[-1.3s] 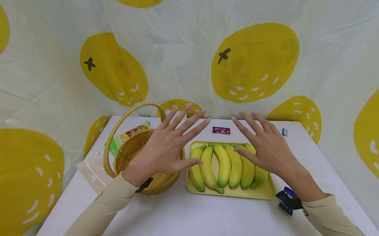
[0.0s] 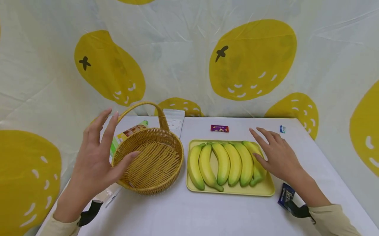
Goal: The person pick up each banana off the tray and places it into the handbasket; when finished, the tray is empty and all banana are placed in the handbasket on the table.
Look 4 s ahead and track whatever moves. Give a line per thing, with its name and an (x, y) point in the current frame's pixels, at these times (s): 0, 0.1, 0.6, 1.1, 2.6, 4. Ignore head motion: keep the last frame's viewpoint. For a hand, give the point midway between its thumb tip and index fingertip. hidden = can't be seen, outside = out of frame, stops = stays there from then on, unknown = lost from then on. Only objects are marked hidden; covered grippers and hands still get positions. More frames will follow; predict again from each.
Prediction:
yellow banana: (258, 161) (258, 161) (258, 161) (257, 160) (256, 154) (209, 141)
left hand: (130, 135) (126, 135) (109, 141) (111, 147) (110, 149) (111, 151)
right hand: (257, 143) (257, 144) (257, 147) (257, 148) (257, 145) (204, 133)

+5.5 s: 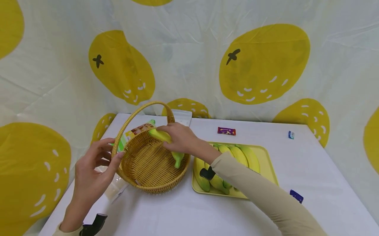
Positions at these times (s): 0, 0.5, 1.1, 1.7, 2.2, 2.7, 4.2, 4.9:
right hand: (164, 136) (161, 138) (162, 141) (163, 141) (171, 140) (187, 144) (239, 150) (252, 155)

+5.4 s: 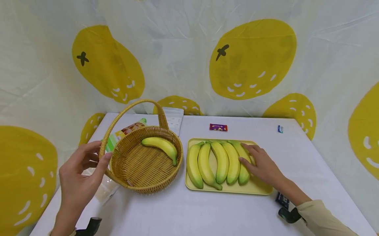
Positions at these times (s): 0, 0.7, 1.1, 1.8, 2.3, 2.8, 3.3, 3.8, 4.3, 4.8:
yellow banana: (244, 161) (247, 160) (248, 159) (245, 152) (232, 147) (218, 142) (202, 140) (182, 141) (163, 143) (153, 146)
right hand: (245, 152) (248, 151) (249, 150) (245, 145) (232, 140) (218, 136) (201, 134) (181, 136) (160, 138) (149, 140)

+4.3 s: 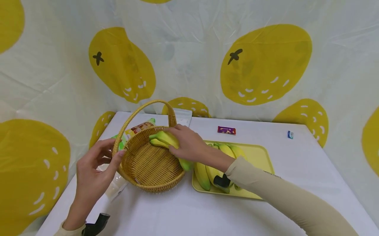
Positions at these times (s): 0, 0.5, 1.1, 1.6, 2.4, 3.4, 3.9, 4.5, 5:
yellow banana: (174, 144) (163, 146) (160, 151) (160, 152) (164, 154) stops
yellow banana: (239, 155) (239, 155) (239, 155) (239, 155) (239, 155) (239, 155) (239, 155) (243, 166) (243, 165)
right hand: (170, 138) (159, 140) (156, 146) (157, 148) (167, 141) (207, 143) (229, 149) (241, 156) (243, 158)

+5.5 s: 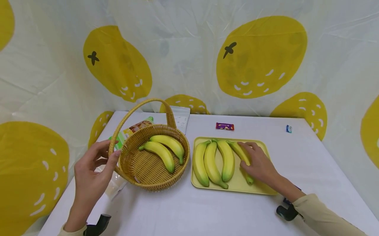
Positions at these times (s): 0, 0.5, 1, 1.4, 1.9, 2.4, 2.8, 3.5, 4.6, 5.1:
yellow banana: (244, 159) (247, 158) (245, 151) (239, 145) (230, 141) (218, 136) (200, 134) (176, 136) (166, 147) (168, 153)
right hand: (245, 152) (248, 151) (246, 146) (238, 140) (229, 135) (215, 131) (198, 131) (174, 133) (163, 141) (164, 140)

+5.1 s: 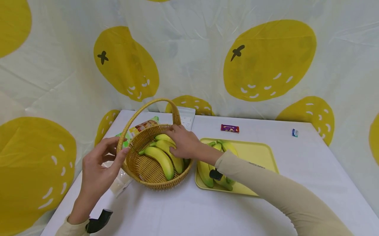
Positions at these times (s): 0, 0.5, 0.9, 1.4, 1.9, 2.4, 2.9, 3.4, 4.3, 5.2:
yellow banana: (231, 151) (231, 151) (231, 151) (231, 151) (231, 160) (233, 161) (235, 159) (238, 157) (235, 150) (205, 141)
right hand: (169, 139) (188, 132) (202, 133) (217, 141) (225, 149) (230, 152) (236, 153) (240, 151) (237, 144) (208, 134)

